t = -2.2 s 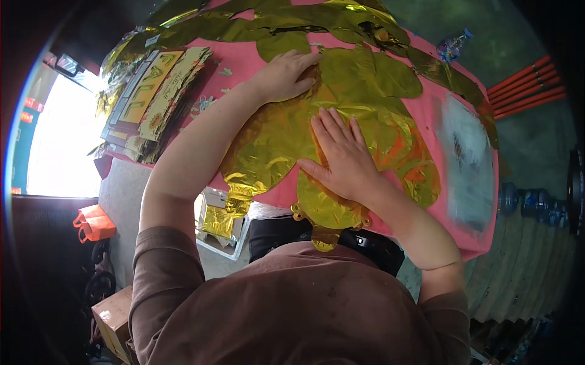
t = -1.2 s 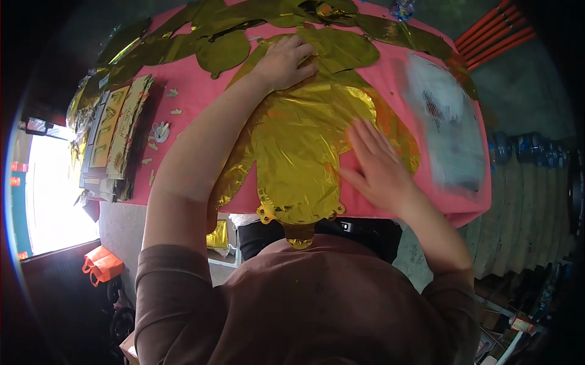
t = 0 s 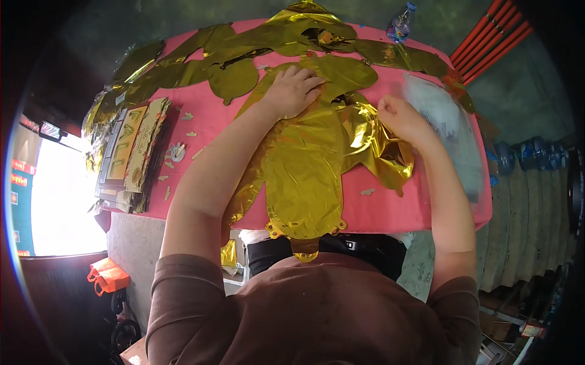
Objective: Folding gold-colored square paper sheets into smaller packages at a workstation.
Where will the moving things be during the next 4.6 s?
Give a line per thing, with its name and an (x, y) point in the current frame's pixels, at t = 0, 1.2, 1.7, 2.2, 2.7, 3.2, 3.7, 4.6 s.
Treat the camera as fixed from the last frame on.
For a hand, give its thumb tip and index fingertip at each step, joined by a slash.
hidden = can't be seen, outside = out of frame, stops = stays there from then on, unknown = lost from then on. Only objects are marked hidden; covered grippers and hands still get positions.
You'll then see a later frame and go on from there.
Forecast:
gold foil balloon sheet: (311, 141) (294, 156) (291, 149) (288, 149) (291, 151) (285, 150) (281, 150) (302, 147)
left hand: (317, 92)/(321, 80) (309, 90)/(301, 91) (309, 90)/(302, 85) (313, 77)/(315, 66) (320, 78)/(318, 64) (313, 69)/(302, 51) (240, 139)/(223, 124) (296, 182)/(288, 165)
right hand: (379, 114)/(382, 114) (309, 131)/(314, 101) (307, 140)/(315, 105) unknown

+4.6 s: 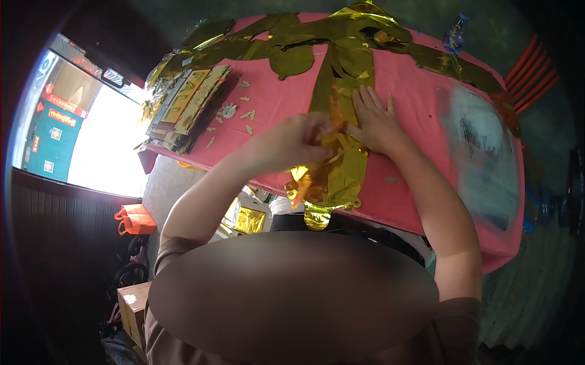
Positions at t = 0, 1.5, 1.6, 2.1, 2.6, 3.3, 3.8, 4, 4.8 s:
gold foil balloon sheet: (342, 128) (340, 136) (340, 137) (337, 136) (335, 150) (339, 149) (346, 131) (344, 103) (343, 102)
left hand: (326, 153)/(323, 138) (330, 134)/(335, 94) (328, 136)/(334, 96) (303, 174)/(311, 130) (298, 195)/(312, 162) (302, 164)/(311, 157) (309, 143)/(313, 137) (316, 121)/(315, 123) (328, 148)/(339, 127)
right hand: (342, 126)/(359, 91) (348, 121)/(362, 88) (348, 122)/(362, 88) (348, 123)/(361, 87) (347, 147)/(355, 109) (387, 144)/(374, 118) (367, 152)/(358, 141) (364, 120)/(364, 121) (365, 114)/(368, 122)

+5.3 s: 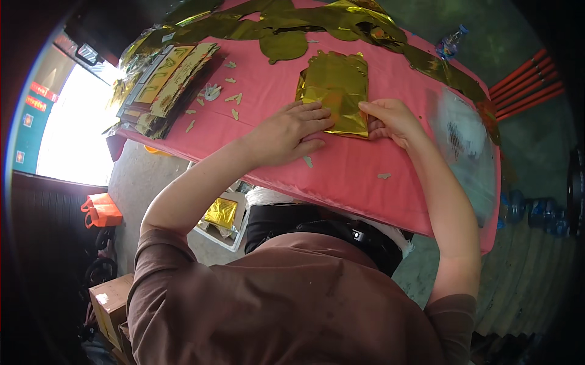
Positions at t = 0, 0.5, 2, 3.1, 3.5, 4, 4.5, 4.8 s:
left hand: (319, 144)/(331, 121) (285, 104)/(297, 93) (306, 105)/(303, 81) (293, 102)/(294, 95) (311, 112)/(321, 93) (318, 81)/(306, 73) (325, 75)/(313, 73) (325, 69)/(312, 72)
right hand: (360, 104)/(361, 114) (364, 116)/(367, 121) (363, 115)/(367, 114) (338, 121)/(339, 92) (337, 122)/(340, 92) unknown

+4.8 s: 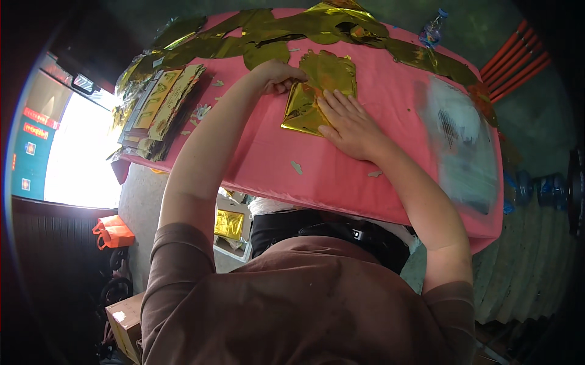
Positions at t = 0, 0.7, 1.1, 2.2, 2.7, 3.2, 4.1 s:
left hand: (309, 76)/(297, 81) (293, 90)/(292, 92) (299, 92)/(291, 94) (297, 84)/(298, 74) (299, 97)/(296, 79) (296, 88)/(286, 84) (292, 107)/(300, 98)

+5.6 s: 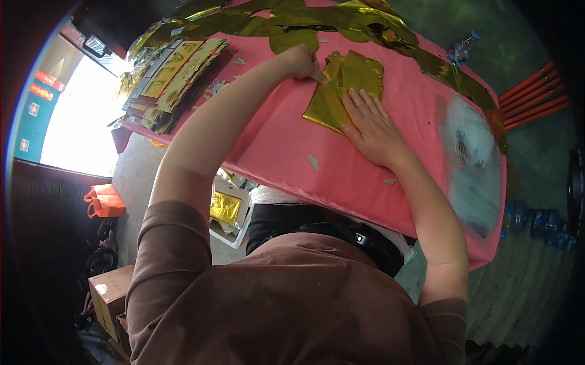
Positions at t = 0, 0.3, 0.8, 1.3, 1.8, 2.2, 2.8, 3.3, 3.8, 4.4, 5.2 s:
gold foil balloon sheet: (345, 91) (345, 91) (342, 90) (344, 88) (335, 99) (332, 109) (335, 120) (338, 126) (340, 128) (332, 151) (341, 133)
left hand: (324, 83)/(311, 73) (326, 82)/(314, 75) (327, 77)/(317, 76) (325, 71)/(319, 71) (303, 80)/(301, 78) (302, 89)/(300, 86) (308, 98)/(303, 97) (311, 105)/(302, 103) (310, 104)/(302, 102) (296, 110)/(303, 106) (305, 111)/(306, 103)

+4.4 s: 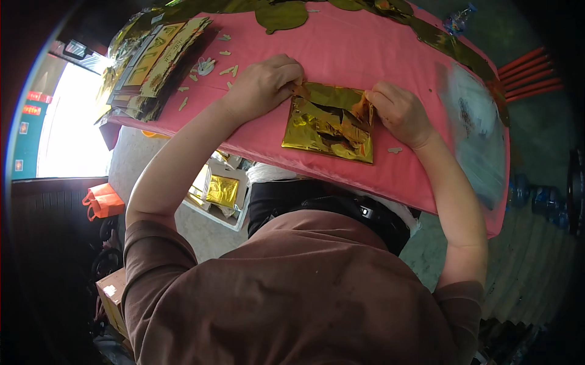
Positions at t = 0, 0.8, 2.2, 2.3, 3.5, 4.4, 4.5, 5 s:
gold foil balloon sheet: (330, 122) (339, 104) (346, 124) (346, 124) hidden (336, 142) stops
left hand: (289, 82)/(296, 77) (298, 83)/(299, 74) (319, 143)/(328, 127) (318, 143)/(328, 126) (275, 102)/(295, 87) (299, 128)/(312, 118) (301, 129)/(314, 120) (309, 127)/(312, 122)
right hand: (379, 99)/(371, 96) (366, 89)/(365, 82) (391, 101)/(377, 81) (383, 101)/(370, 80) unknown

